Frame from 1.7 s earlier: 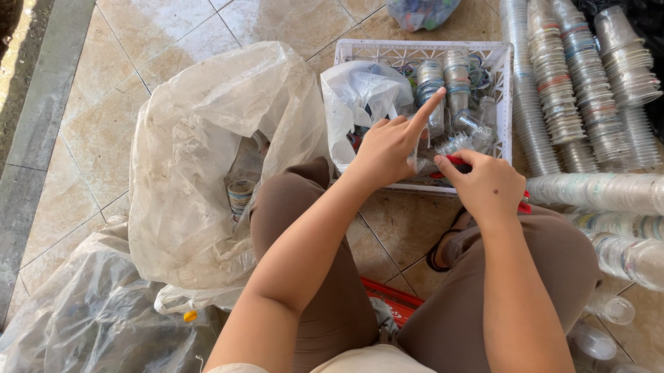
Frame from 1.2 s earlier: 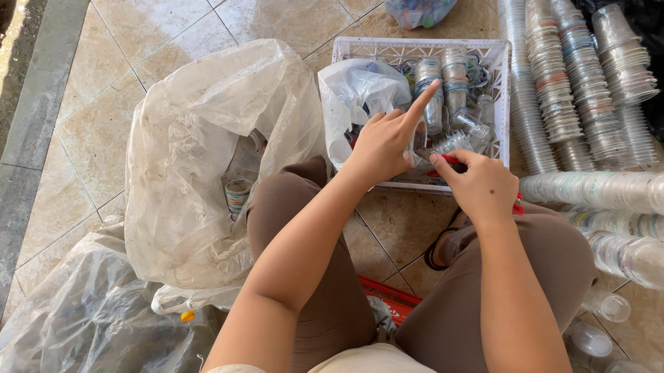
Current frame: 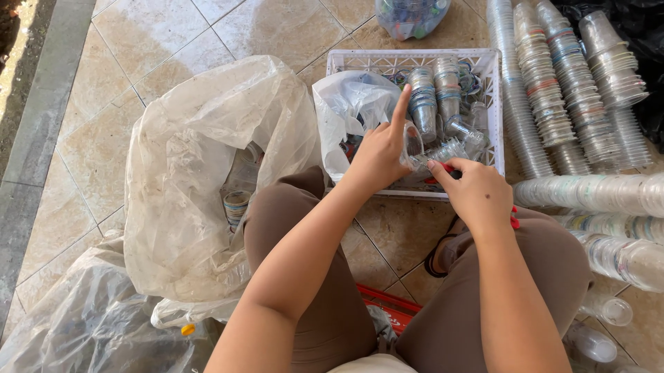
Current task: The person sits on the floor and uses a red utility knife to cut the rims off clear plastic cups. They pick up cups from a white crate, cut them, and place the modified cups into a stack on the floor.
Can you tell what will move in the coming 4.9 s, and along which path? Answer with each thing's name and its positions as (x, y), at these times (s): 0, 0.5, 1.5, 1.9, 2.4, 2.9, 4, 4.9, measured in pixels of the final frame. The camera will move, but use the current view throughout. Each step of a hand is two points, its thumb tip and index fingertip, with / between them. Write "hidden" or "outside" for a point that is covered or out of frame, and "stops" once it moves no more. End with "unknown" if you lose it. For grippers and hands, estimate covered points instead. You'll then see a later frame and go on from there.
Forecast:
red utility knife: (449, 170) (452, 171) (449, 172) (425, 173) (391, 161) (417, 160) (401, 149) (416, 152)
clear plastic cup: (411, 145) (415, 145) (418, 146) (383, 143) (354, 137) (339, 132) (346, 140) (371, 138)
left hand: (405, 163)/(405, 85) (403, 153)/(408, 87) (400, 139)/(425, 97) (379, 138)/(378, 111) (354, 131)/(337, 111) (363, 140)/(294, 100) (373, 148)/(309, 102) (369, 143)/(365, 108)
right hand: (434, 161)/(444, 177) (436, 163)/(446, 180) (436, 161)/(435, 185) (407, 164)/(419, 184) (378, 154)/(388, 170) (391, 148)/(402, 150) (389, 153)/(390, 152) (391, 141)/(396, 141)

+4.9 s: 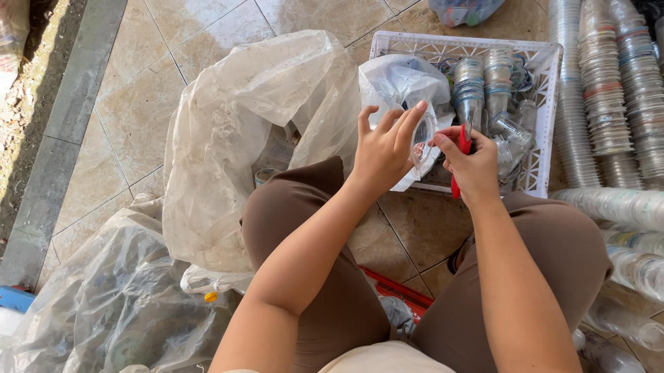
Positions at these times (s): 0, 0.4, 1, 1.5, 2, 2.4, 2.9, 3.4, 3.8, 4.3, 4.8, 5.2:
red utility knife: (463, 150) (450, 146) (444, 138) (454, 137) (452, 136) (439, 143) (454, 139) (448, 144) (440, 148) (467, 133) (463, 137) (441, 143)
clear plastic cup: (419, 132) (409, 137) (397, 133) (369, 120) (386, 130) (398, 137) (408, 132) (399, 134) (395, 137) (402, 145) (399, 145) (406, 149)
left hand: (414, 135)/(421, 99) (401, 137)/(398, 96) (395, 134)/(380, 89) (367, 134)/(347, 75) (392, 149)/(363, 78) (398, 154)/(386, 84) (404, 157)/(401, 89) (393, 155)/(387, 88) (386, 154)/(385, 90) (387, 165)/(400, 103) (384, 162)/(398, 100) (389, 167)/(405, 103)
right hand: (437, 135)/(441, 136) (426, 138)/(430, 143) (416, 139)/(426, 138) (430, 134)/(438, 131) (432, 130)/(428, 118) (420, 132)/(419, 139) (445, 120)/(441, 128) (434, 138)/(429, 134) (412, 141)/(417, 138) (451, 117)/(451, 118) (439, 130)/(445, 121) (420, 133)/(421, 136)

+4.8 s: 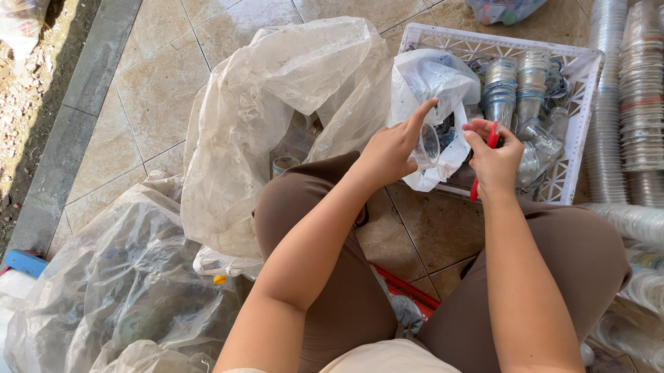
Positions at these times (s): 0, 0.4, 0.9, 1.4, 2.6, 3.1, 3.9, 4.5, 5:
red utility knife: (492, 142) (469, 146) (478, 147) (477, 146) (462, 145) (486, 142) (475, 143) (495, 145) (564, 166)
clear plastic cup: (425, 145) (433, 149) (433, 153) (434, 152) (432, 152) (432, 150) (432, 153) (449, 122) (525, 138)
left hand: (407, 160)/(430, 98) (412, 166)/(438, 102) (417, 172)/(427, 94) (417, 172)/(427, 94) (420, 173)/(430, 96) (418, 172)/(430, 93) (422, 177)/(433, 98) (438, 147)/(434, 79) (519, 169)/(543, 89)
right hand: (467, 133)/(475, 123) (447, 134)/(448, 137) (453, 134)/(455, 139) (455, 132)/(456, 136) (447, 140)/(447, 142) (469, 135)/(466, 121) (457, 125)/(453, 134) (490, 119)/(483, 113) (542, 142)/(544, 137)

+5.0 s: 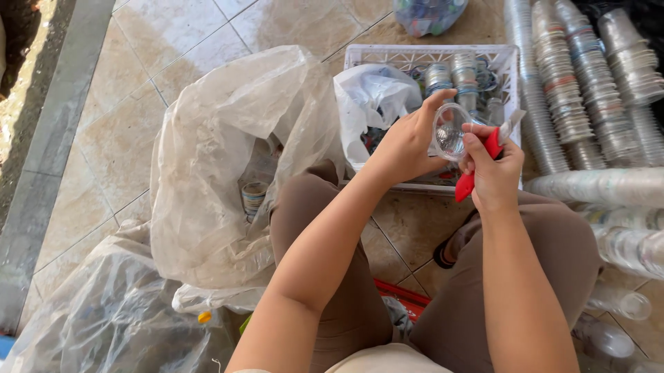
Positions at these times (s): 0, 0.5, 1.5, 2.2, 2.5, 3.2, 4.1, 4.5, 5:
red utility knife: (489, 150) (506, 179) (480, 163) (467, 156) (464, 154) (463, 153) (471, 151) (477, 165) (478, 166)
clear plastic cup: (450, 132) (477, 133) (448, 115) (439, 111) (437, 110) (443, 112) (445, 111) (452, 117) (458, 119)
left hand: (452, 159)/(449, 88) (477, 141)/(485, 92) (419, 121)/(460, 94) (406, 121)/(448, 88) (408, 122)/(447, 86) (411, 119)/(451, 85) (423, 123)/(445, 83) (441, 139)/(452, 90) (445, 110)/(465, 94)
right hand: (466, 132)/(468, 128) (515, 134)/(509, 125) (468, 156)/(467, 141) (458, 148)/(456, 134) (456, 148)/(453, 134) (454, 148)/(453, 134) (463, 144)/(462, 133) (457, 148)/(459, 137) (460, 147)/(460, 150)

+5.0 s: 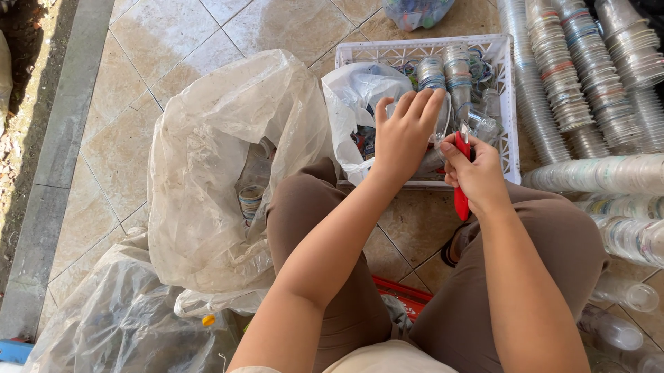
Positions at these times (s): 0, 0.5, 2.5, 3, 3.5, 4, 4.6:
red utility knife: (462, 161) (472, 150) outside outside outside outside outside
clear plastic cup: (437, 114) (398, 101) outside outside outside outside outside
left hand: (424, 106)/(442, 89) (412, 117)/(392, 78) unknown
right hand: (443, 142)/(443, 146) (455, 131)/(454, 130) outside outside outside outside outside

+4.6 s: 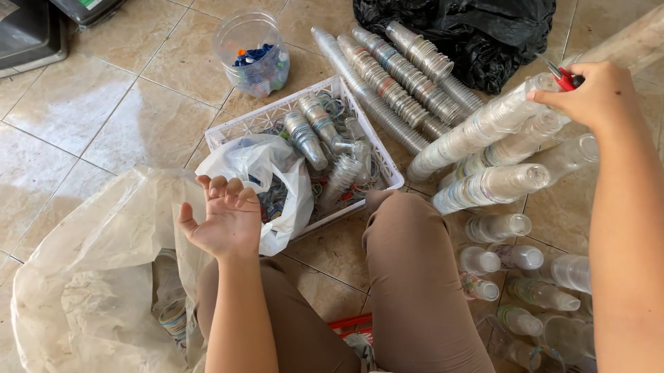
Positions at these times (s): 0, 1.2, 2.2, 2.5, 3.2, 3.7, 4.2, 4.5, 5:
red utility knife: (563, 79) (540, 102) (552, 89) (483, 118) (364, 168) (333, 167) (338, 161) (347, 151) (346, 156)
clear plastic cup: (521, 102) (509, 121) (528, 101) (488, 131) stops
cut plastic cup rim: (232, 194) (240, 189) (228, 192) (219, 193) (185, 188) (183, 196) (192, 193) (218, 188) hidden
clear plastic cup: hidden hidden hidden hidden (358, 170) (334, 174) (336, 175) (342, 169) (324, 165)
clear plastic cup with rim: hidden hidden hidden hidden hidden (328, 185) (330, 187) (334, 187) (315, 178)
left hand: (184, 204)/(195, 181) (200, 197)/(214, 176) (193, 200)/(206, 183) (179, 203)/(197, 182) (156, 204)/(175, 181) (155, 210)/(170, 188) (166, 205)/(177, 186) (204, 183)/(212, 172) (322, 197)/(300, 170)
right hand: (534, 98)/(563, 89) (517, 117)/(537, 96) (531, 95)/(530, 90) (455, 71)/(447, 60) (364, 174)/(367, 174) (336, 176)/(340, 172) (337, 167)/(345, 165) (342, 156)/(350, 153) (331, 161)/(333, 157)

